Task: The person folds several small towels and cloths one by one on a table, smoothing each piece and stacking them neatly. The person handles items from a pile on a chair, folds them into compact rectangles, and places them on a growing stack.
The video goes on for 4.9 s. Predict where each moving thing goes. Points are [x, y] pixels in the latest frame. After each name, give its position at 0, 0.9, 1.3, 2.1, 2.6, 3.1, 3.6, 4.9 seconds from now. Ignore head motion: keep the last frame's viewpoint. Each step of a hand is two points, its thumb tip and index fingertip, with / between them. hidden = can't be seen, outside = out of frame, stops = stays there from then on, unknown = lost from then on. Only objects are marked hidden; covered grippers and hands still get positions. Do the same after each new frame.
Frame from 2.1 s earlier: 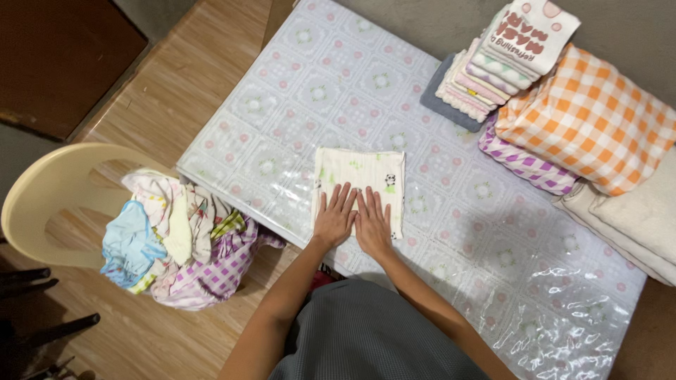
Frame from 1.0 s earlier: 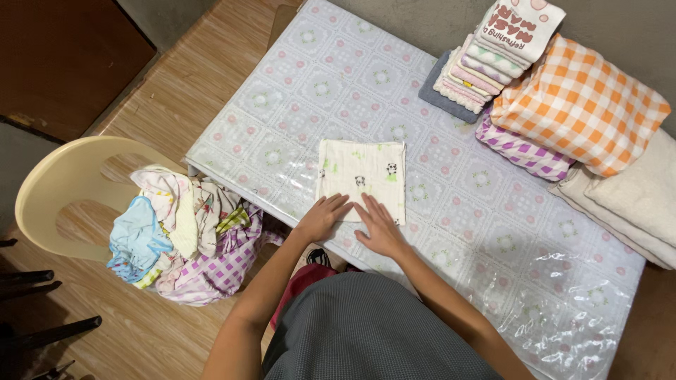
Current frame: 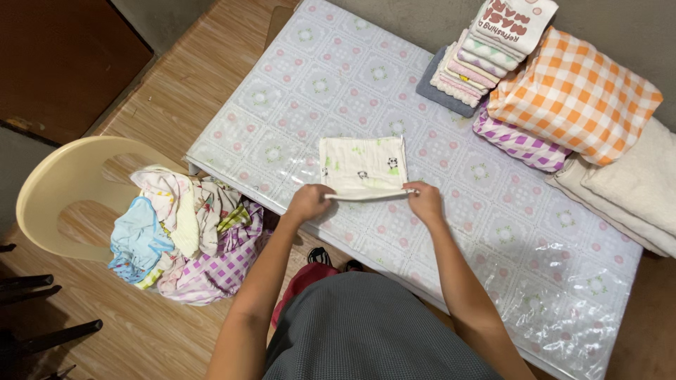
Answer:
white panda-print cloth: [363, 172] [367, 190] [366, 186] [364, 187] [360, 186] [362, 193] [374, 163] [373, 187]
left hand: [328, 203]/[333, 196] [328, 172]/[323, 174] [327, 166]/[321, 174] [350, 177]/[350, 168] [355, 194]/[354, 170] [333, 187]/[338, 170] [334, 155]/[339, 150] [363, 188]/[351, 159]
right hand: [412, 192]/[404, 186] [405, 181]/[411, 182] [402, 175]/[409, 179] [381, 185]/[380, 172] [359, 192]/[364, 171] [393, 189]/[393, 176] [412, 180]/[412, 170] [403, 189]/[425, 176]

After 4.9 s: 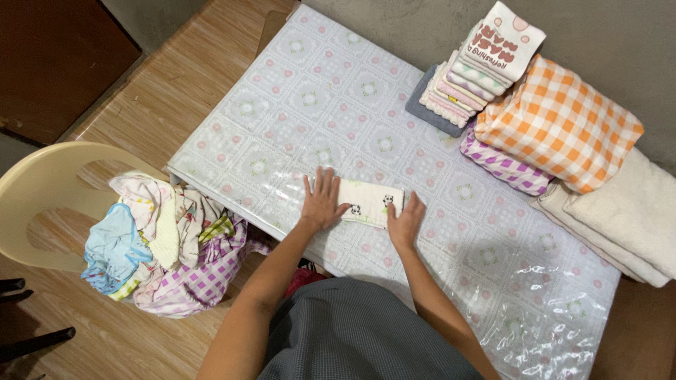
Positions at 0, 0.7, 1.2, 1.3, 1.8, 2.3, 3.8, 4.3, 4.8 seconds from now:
white panda-print cloth: [360, 203] [356, 200] [350, 195] [347, 192] [340, 194] [341, 196] [414, 155] [474, 82] [496, 39]
left hand: [351, 204]/[339, 174] [365, 214]/[359, 186] [354, 217]/[350, 188] [339, 204]/[337, 190] [321, 187]/[319, 192] [323, 188]/[319, 192] [380, 139]/[365, 137] [439, 98]/[459, 67] [465, 43]/[466, 20]
right hand: [390, 206]/[412, 193] [385, 194]/[394, 187] [348, 192]/[354, 181] [342, 192]/[350, 178] [325, 205]/[329, 187] [320, 208]/[327, 184] [425, 167]/[433, 163] [480, 118]/[480, 101] [505, 63]/[512, 48]

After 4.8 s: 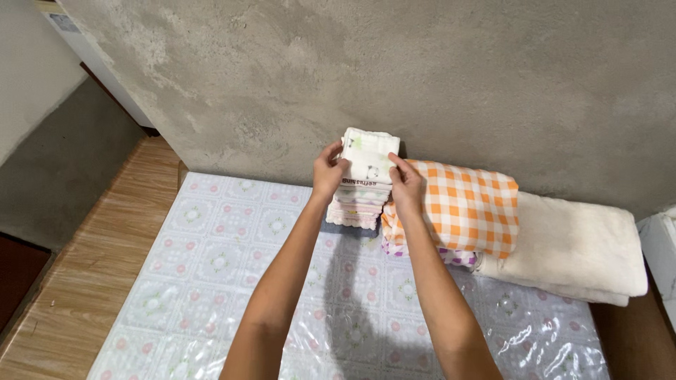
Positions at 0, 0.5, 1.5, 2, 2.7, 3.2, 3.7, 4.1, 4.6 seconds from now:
white panda-print cloth: [369, 156] [370, 148] [370, 146] [386, 165] stops
left hand: [347, 159]/[341, 138] [353, 150]/[344, 158] [331, 165]/[333, 158] [314, 233]/[317, 225] outside outside outside outside outside
right hand: [389, 167]/[390, 152] [391, 155]/[391, 142] [351, 156]/[349, 138] [339, 282]/[339, 255] outside outside outside outside outside

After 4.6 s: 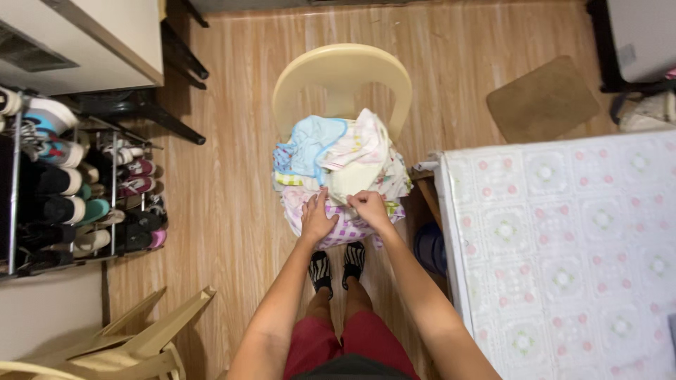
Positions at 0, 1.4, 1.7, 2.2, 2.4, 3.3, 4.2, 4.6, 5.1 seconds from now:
pale yellow ribbed cloth: [355, 180] [381, 188] [383, 207] [442, 246] [518, 278] [575, 306] [573, 266] [569, 263] [579, 253]
left hand: [338, 219]/[326, 190] [344, 188]/[351, 186] [374, 188]/[381, 189] [471, 235]/[476, 227] [512, 305]/[514, 274] [581, 297]/[590, 252] [509, 253]/[524, 253] [540, 261]/[534, 241] [593, 219]/[593, 199]
right hand: [351, 199]/[351, 204] [439, 197]/[434, 190] [436, 211]/[434, 196] [472, 259]/[470, 242] [569, 298]/[555, 288] [637, 352]/[629, 337] [571, 337]/[575, 330] [576, 312]/[578, 308] [640, 288]/[653, 282]

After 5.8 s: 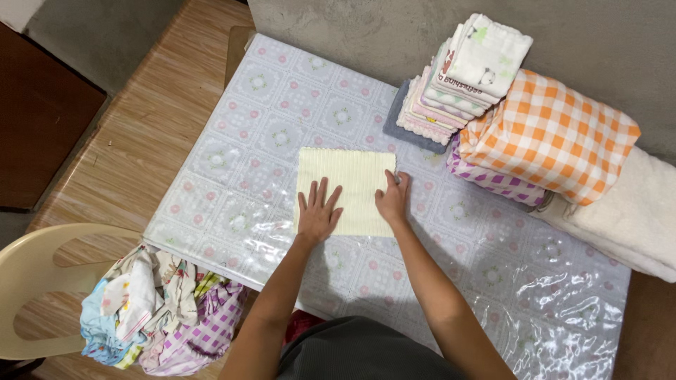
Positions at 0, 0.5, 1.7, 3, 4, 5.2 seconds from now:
pale yellow ribbed cloth: [346, 191] [347, 190] [348, 241] [349, 244] [348, 238] [356, 231]
left hand: [342, 209]/[340, 187] [332, 227]/[337, 210] [299, 233]/[298, 234] [339, 251]/[341, 232] [303, 227]/[305, 215] [306, 253]/[307, 252]
right hand: [381, 193]/[388, 174] [373, 227]/[365, 213] [395, 229]/[397, 230] [367, 250]/[366, 235] [385, 225]/[385, 215] [406, 251]/[401, 248]

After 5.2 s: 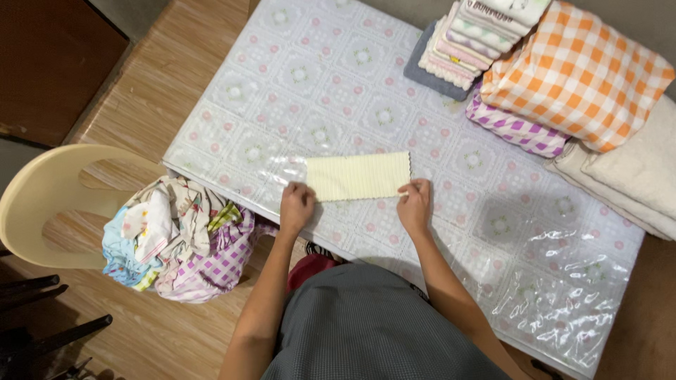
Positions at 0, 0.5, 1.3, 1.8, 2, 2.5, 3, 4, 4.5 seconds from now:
pale yellow ribbed cloth: [358, 176] [352, 179] [356, 181] [357, 182] [357, 178] [356, 176] [357, 176] [354, 176] [336, 184]
left hand: [310, 196]/[310, 194] [311, 168]/[302, 168] [335, 158]/[338, 159] [257, 164]/[255, 170] [234, 160]/[231, 165] [342, 176]/[340, 165] [362, 191]/[349, 160] [361, 197]/[357, 162] [300, 179]/[315, 182]
right hand: [406, 198]/[401, 194] [389, 163]/[400, 161] [388, 167]/[399, 164] [394, 179]/[405, 174] [392, 182]/[411, 175] [385, 179]/[392, 173] [393, 178]/[398, 170] [377, 173]/[381, 156] [324, 195]/[326, 172]

